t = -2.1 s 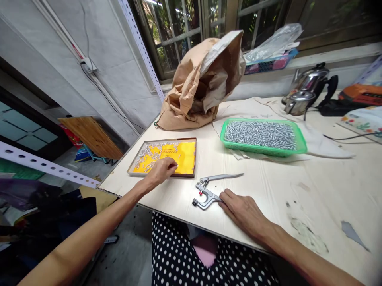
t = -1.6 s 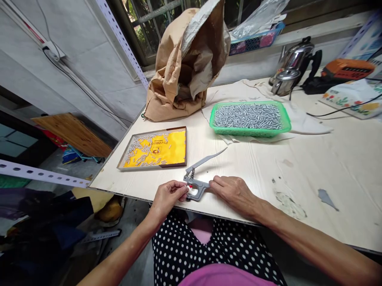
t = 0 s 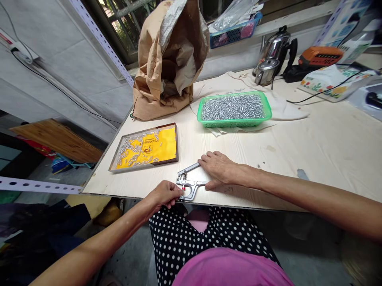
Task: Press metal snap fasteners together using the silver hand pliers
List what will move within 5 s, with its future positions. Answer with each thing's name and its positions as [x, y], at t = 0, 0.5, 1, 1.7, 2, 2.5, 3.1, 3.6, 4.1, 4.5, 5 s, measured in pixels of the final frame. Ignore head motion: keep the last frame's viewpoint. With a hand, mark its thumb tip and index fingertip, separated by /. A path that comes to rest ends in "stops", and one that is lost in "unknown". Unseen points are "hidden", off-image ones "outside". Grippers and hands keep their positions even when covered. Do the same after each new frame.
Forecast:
silver hand pliers: [193, 183] [194, 183] [199, 177] [200, 177] [190, 176] [191, 173] [191, 186] [190, 182] stops
left hand: [190, 192]/[179, 197] [189, 192]/[180, 196] [201, 189]/[202, 170] [202, 184]/[201, 173] [205, 200]/[208, 189] [209, 226]/[211, 217] [156, 146]/[158, 150] [163, 155]/[165, 156] [167, 187]/[170, 190] [177, 187]/[176, 190] [178, 190]/[177, 195]
right hand: [206, 188]/[203, 166] [207, 189]/[205, 165] [208, 189]/[208, 170] [205, 187]/[206, 172] [206, 163]/[205, 162] [174, 194]/[176, 195] [194, 105]/[191, 106] [194, 192]/[199, 185] [199, 188]/[201, 189] [199, 185]/[200, 188] [200, 184]/[199, 187]

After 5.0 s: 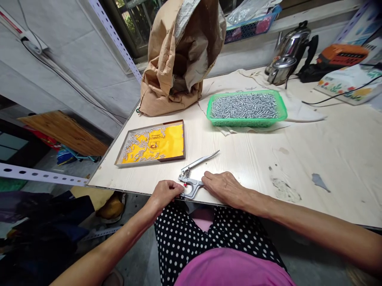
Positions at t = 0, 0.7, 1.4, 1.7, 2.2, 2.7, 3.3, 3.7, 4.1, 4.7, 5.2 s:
silver hand pliers: [195, 182] [194, 182] [195, 180] [204, 176] [206, 175] [192, 178] [192, 174] [190, 183] [190, 183] [191, 179] [192, 180]
left hand: [186, 188]/[183, 192] [186, 189]/[181, 195] [185, 184]/[184, 184] [205, 183]/[208, 170] [204, 180]/[203, 179] [215, 198]/[216, 182] [224, 210]/[217, 192] [161, 165]/[166, 165] [150, 153]/[152, 158] [182, 187]/[181, 189] [185, 188]/[180, 192]
right hand: [208, 183]/[207, 186] [207, 191]/[200, 159] [208, 183]/[200, 168] [208, 184]/[199, 161] [209, 180]/[210, 179] [211, 163]/[210, 161] [180, 192]/[184, 191] [187, 123]/[185, 122] [213, 121]/[211, 119] [201, 182]/[202, 184] [204, 182]/[203, 185]

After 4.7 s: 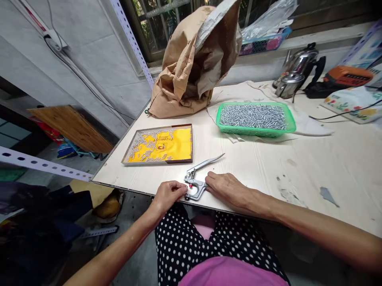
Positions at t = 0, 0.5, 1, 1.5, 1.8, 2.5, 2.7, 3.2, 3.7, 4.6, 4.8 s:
silver hand pliers: [199, 183] [199, 183] [199, 183] [200, 182] [200, 182] [211, 179] [211, 179] [198, 180] [199, 178] [198, 185] [198, 185]
left hand: [190, 189]/[187, 191] [192, 191]/[187, 195] [195, 192]/[186, 197] [196, 191]/[186, 197] [194, 188]/[190, 190] [211, 185]/[211, 178] [211, 184]/[209, 184] [219, 200]/[220, 183] [229, 212]/[224, 191] [161, 157]/[164, 162] [161, 156]/[163, 158]
right hand: [208, 187]/[209, 188] [211, 186]/[210, 189] [208, 187]/[209, 185] [212, 189]/[204, 161] [210, 188]/[210, 173] [215, 184]/[216, 177] [215, 183]/[216, 182] [217, 168]/[217, 167] [191, 191]/[191, 190] [233, 116]/[232, 114] [211, 171]/[208, 170]

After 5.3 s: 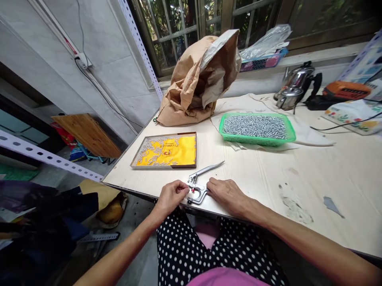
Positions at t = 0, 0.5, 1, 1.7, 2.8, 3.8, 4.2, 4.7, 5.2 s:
silver hand pliers: [201, 188] [201, 184] [201, 184] [203, 186] [215, 185] [200, 188] [195, 190] [197, 190] [203, 184]
left hand: [190, 190]/[189, 192] [195, 188]/[193, 193] [197, 192]/[193, 195] [196, 193]/[193, 198] [216, 196]/[210, 181] [230, 213]/[225, 200] [232, 219]/[227, 195] [232, 226]/[226, 194] [181, 164]/[185, 162]
right hand: [209, 191]/[211, 193] [215, 186]/[213, 189] [211, 187]/[211, 188] [216, 196]/[209, 165] [219, 190]/[216, 181] [219, 173]/[218, 175] [199, 184]/[198, 185] [185, 162]/[185, 165] [224, 139]/[221, 125]

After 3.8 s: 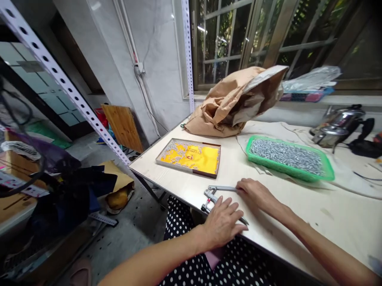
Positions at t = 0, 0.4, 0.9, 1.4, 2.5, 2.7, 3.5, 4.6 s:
left hand: [249, 233]/[244, 219] [251, 239]/[247, 214] [252, 246]/[248, 212] [204, 170]/[207, 169] [210, 185]/[210, 186] [208, 189]/[209, 191] [200, 184]/[202, 185] [209, 189]/[208, 191]
right hand: [240, 190]/[238, 192] [220, 193]/[218, 194] [216, 167]/[215, 171] [254, 157]/[254, 143] [234, 202]/[234, 206] stops

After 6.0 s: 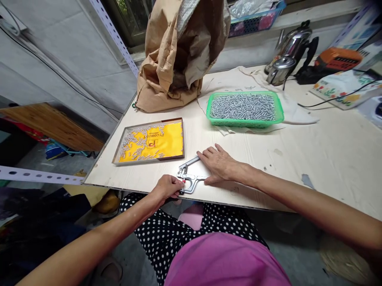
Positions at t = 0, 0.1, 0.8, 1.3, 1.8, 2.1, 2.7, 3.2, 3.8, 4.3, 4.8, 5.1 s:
silver hand pliers: [193, 176] [193, 177] [198, 175] [202, 174] [188, 174] [185, 173] [186, 168] [184, 170] [186, 166] [188, 175] stops
left hand: [185, 184]/[183, 187] [187, 185]/[183, 188] [197, 186]/[196, 169] [202, 180]/[199, 176] [208, 189]/[210, 174] [219, 195]/[217, 180] [153, 161]/[156, 159] [159, 154]/[158, 158] [158, 152]/[158, 157] [167, 171]/[168, 175] [167, 179]/[172, 176] [172, 176]/[171, 178]
right hand: [205, 182]/[197, 154] [205, 182]/[199, 156] [206, 181]/[204, 170] [206, 177]/[208, 177] [208, 166]/[206, 160] [203, 150]/[205, 152] [178, 176]/[175, 176] [181, 172]/[183, 175] [169, 173]/[169, 170] [216, 142]/[215, 143] [201, 179]/[200, 178] [202, 177]/[200, 180]

